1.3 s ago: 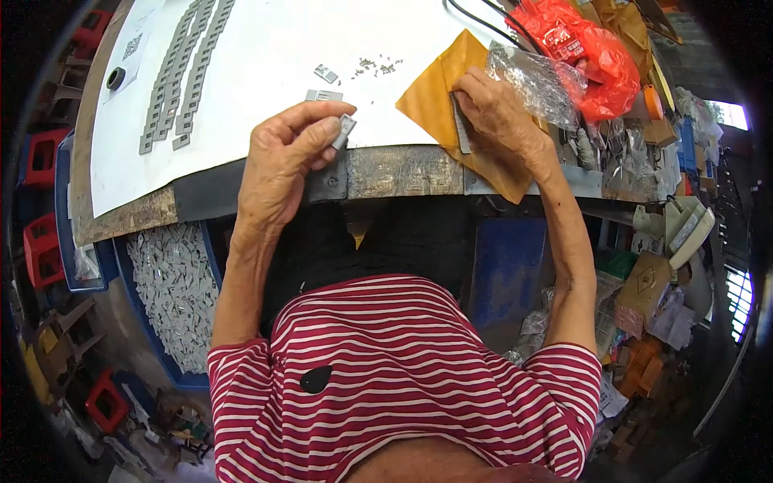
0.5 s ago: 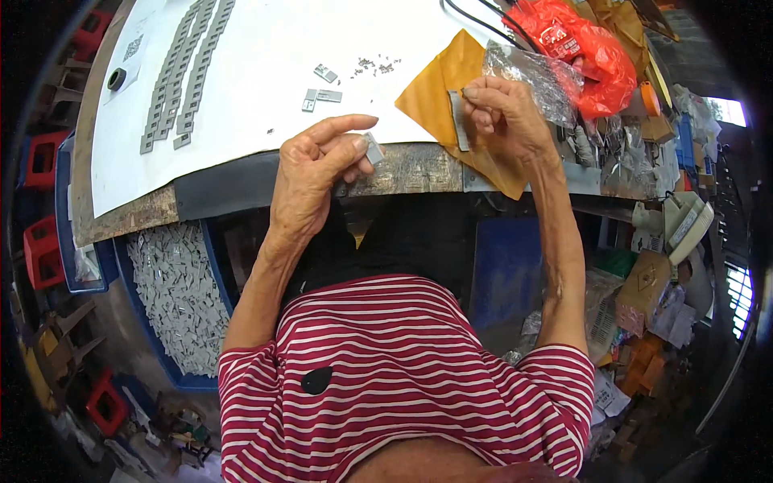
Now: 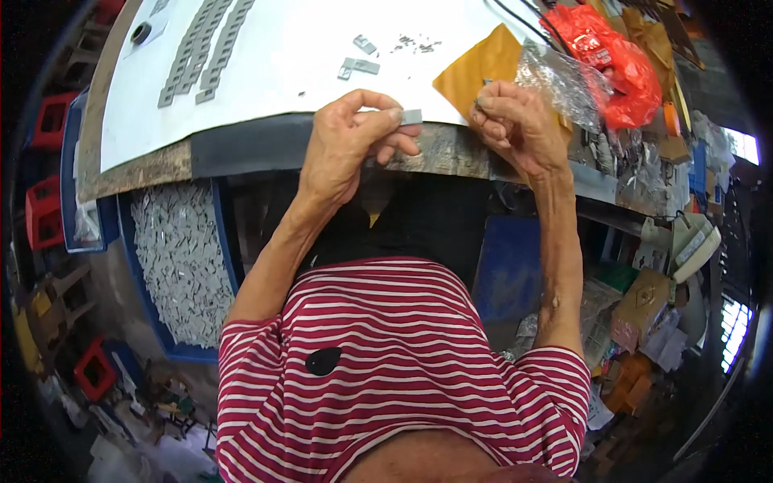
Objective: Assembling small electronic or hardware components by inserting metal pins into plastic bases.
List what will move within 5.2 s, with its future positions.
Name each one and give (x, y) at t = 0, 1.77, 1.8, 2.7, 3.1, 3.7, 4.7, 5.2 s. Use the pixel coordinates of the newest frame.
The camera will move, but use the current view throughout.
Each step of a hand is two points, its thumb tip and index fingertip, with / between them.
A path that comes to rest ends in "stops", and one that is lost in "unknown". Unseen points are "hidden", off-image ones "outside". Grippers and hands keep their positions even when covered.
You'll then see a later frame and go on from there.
small grey plastic base: (409, 117) (430, 131) (430, 131) (412, 145) (411, 143) (409, 138) (365, 49) outside
tiny metal pin: (487, 83) (434, 132) (434, 133) (417, 144) hidden hidden hidden hidden
left hand: (399, 110)/(401, 110) (420, 129)/(431, 117) (420, 130)/(432, 117) (402, 135)/(406, 137) (406, 136)/(412, 140) (404, 127)/(412, 132) (365, 55)/(360, 42) outside
right hand: (485, 98)/(483, 109) (441, 135)/(436, 135) (441, 135)/(435, 134) (423, 144)/(428, 142) (420, 145)/(424, 140) (419, 132)/(421, 135) (426, 115)/(422, 115) (411, 130)/(414, 131)

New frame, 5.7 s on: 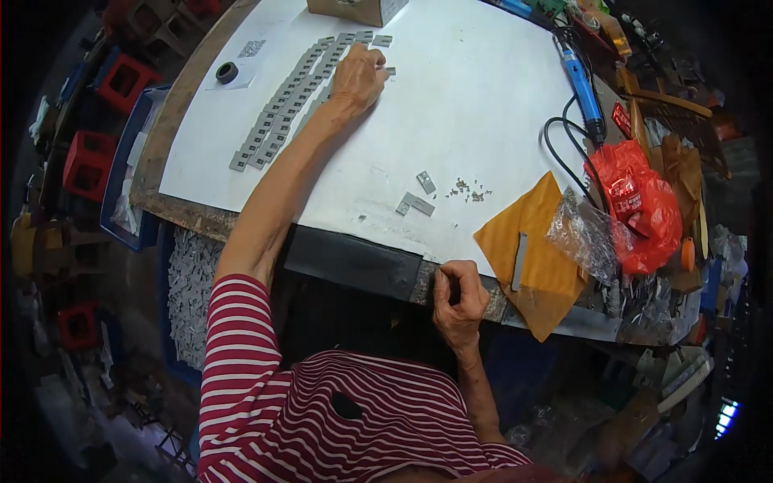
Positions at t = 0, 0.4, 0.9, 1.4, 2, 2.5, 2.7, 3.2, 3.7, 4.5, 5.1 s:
small grey plastic base: (388, 71) (387, 65) (387, 52) (387, 48) (383, 47) (383, 47) (386, 47) (383, 51) hidden hidden hidden
small grey plastic base: (426, 182) (426, 182) (426, 182) (426, 182) (426, 182) (426, 182) (426, 182) (426, 182) (426, 182) (423, 168) (397, 226)
left hand: (385, 74)/(381, 65) (383, 66)/(384, 63) (379, 53)/(382, 52) (375, 50)/(382, 47) (372, 102)/(380, 91) (393, 96)/(404, 88) (385, 68)/(396, 56) (378, 74)/(393, 63) (412, 160)/(423, 151) (416, 175)/(420, 170) (397, 227)/(401, 210)
right hand: (441, 273)/(446, 271) (442, 271)/(446, 271) (439, 275)/(444, 271) (439, 275)/(443, 269) (440, 273)/(444, 271) (441, 271)/(444, 270) (438, 274)/(442, 271) (436, 276)/(441, 274) (439, 270)/(442, 271) (520, 265)/(521, 261) (530, 228)/(532, 224)

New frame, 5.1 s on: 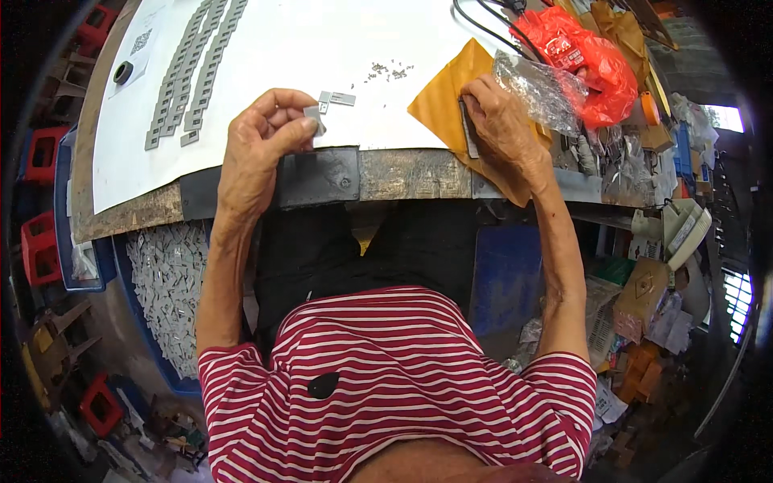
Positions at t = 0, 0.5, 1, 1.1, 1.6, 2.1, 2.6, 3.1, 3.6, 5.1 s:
small grey plastic base: (314, 120) (339, 135) (362, 152) (365, 155) (367, 154) (368, 154) (367, 153) (368, 158) stops
tiny metal pin: hidden hidden hidden hidden hidden hidden hidden (481, 92) (485, 96) (489, 113)
left hand: (314, 120)/(315, 106) (339, 139)/(341, 120) (360, 150)/(359, 144) (361, 152)/(361, 147) (364, 152)/(365, 147) (365, 152)/(365, 147) (365, 151)/(365, 146) (367, 156)/(367, 152) stops
right hand: (469, 96)/(469, 92) (472, 97)/(472, 94) (475, 96)/(474, 93) (475, 96)/(474, 93) (476, 95)/(476, 92) (475, 95)/(477, 91) (478, 95)/(481, 91) (487, 89)/(485, 93) (490, 94)/(486, 91) (498, 105)/(495, 109)

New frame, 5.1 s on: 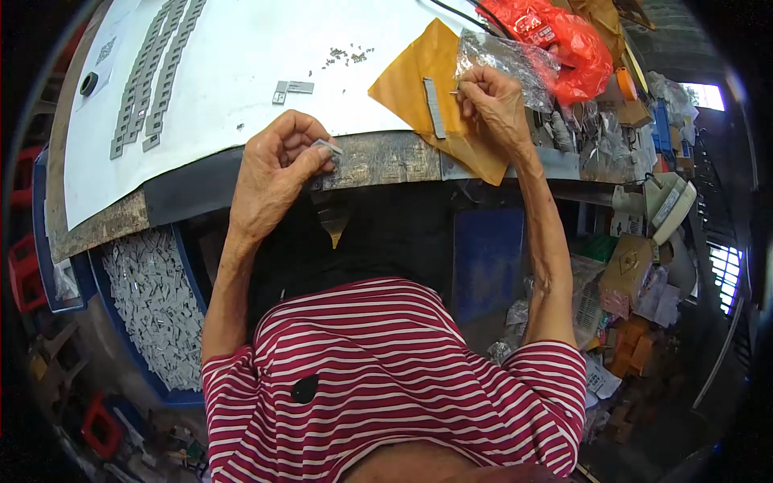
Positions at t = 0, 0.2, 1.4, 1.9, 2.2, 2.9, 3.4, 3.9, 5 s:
small grey plastic base: (327, 149) (325, 150) (339, 144) (334, 150) (333, 154) (327, 126) (257, 44) outside outside
tiny metal pin: (455, 92) (461, 83) (361, 130) (355, 142) hidden hidden hidden hidden hidden
left hand: (325, 147)/(326, 141) (324, 147)/(325, 141) (337, 136)/(342, 127) (334, 147)/(340, 130) (337, 150)/(344, 137) (328, 129)/(328, 113) (261, 49)/(256, 42) (231, 6)/(222, 1) outside
right hand: (464, 84)/(461, 88) (469, 84)/(467, 88) (369, 132)/(364, 125) (362, 141)/(362, 134) (359, 146)/(360, 140) (360, 111)/(352, 110) (346, 147)/(343, 140) (340, 156)/(336, 147) (340, 160)/(334, 147)

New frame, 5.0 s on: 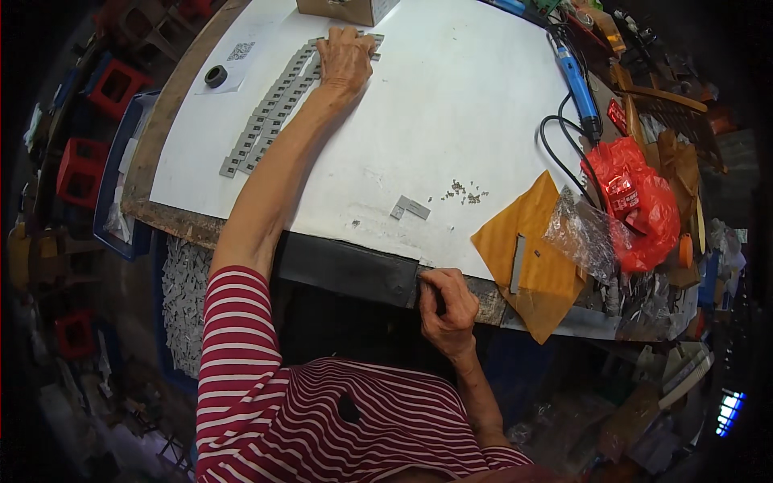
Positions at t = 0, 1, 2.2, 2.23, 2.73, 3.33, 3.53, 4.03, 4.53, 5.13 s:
small grey plastic base: (418, 210) (418, 210) (421, 206) (422, 207) (422, 208) (442, 260) (443, 263) (445, 268) (447, 264) (433, 218)
tiny metal pin: hidden hidden hidden hidden (547, 261) (464, 270) (457, 267) (450, 263) hidden hidden
left hand: (363, 58)/(370, 52) (383, 147)/(393, 137) (414, 200)/(420, 187) (415, 201)/(420, 189) (420, 203)/(429, 193) (439, 247)/(439, 240) (439, 251)/(441, 242) (441, 260)/(447, 251) (443, 262)/(450, 253) (428, 214)/(429, 197)
right hand: (428, 283)/(428, 274) (492, 297)/(494, 291) (544, 250)/(549, 251) (544, 250)/(550, 252) (549, 266)/(550, 262) (470, 276)/(467, 267) (463, 274)/(462, 263) (455, 266)/(457, 259) (458, 263)/(456, 260) (467, 242)/(459, 234)

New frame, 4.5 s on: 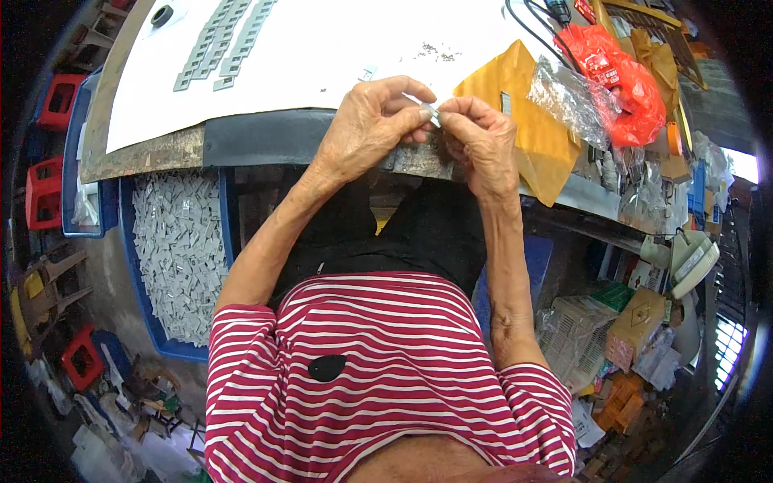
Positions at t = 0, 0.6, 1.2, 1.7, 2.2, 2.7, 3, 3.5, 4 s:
small grey plastic base: (431, 115) (407, 71) outside outside outside outside hidden hidden hidden
left hand: (426, 113)/(432, 106) (401, 69)/(399, 56) outside outside outside outside outside (365, 67)/(365, 60) (361, 75)/(351, 69)
right hand: (443, 115)/(440, 113) (448, 94)/(438, 91) (431, 128)/(432, 117) (429, 130)/(429, 117) (426, 135)/(423, 122) (423, 137)/(424, 121) (425, 133)/(424, 121) (426, 147)/(424, 136) (524, 105)/(522, 100)

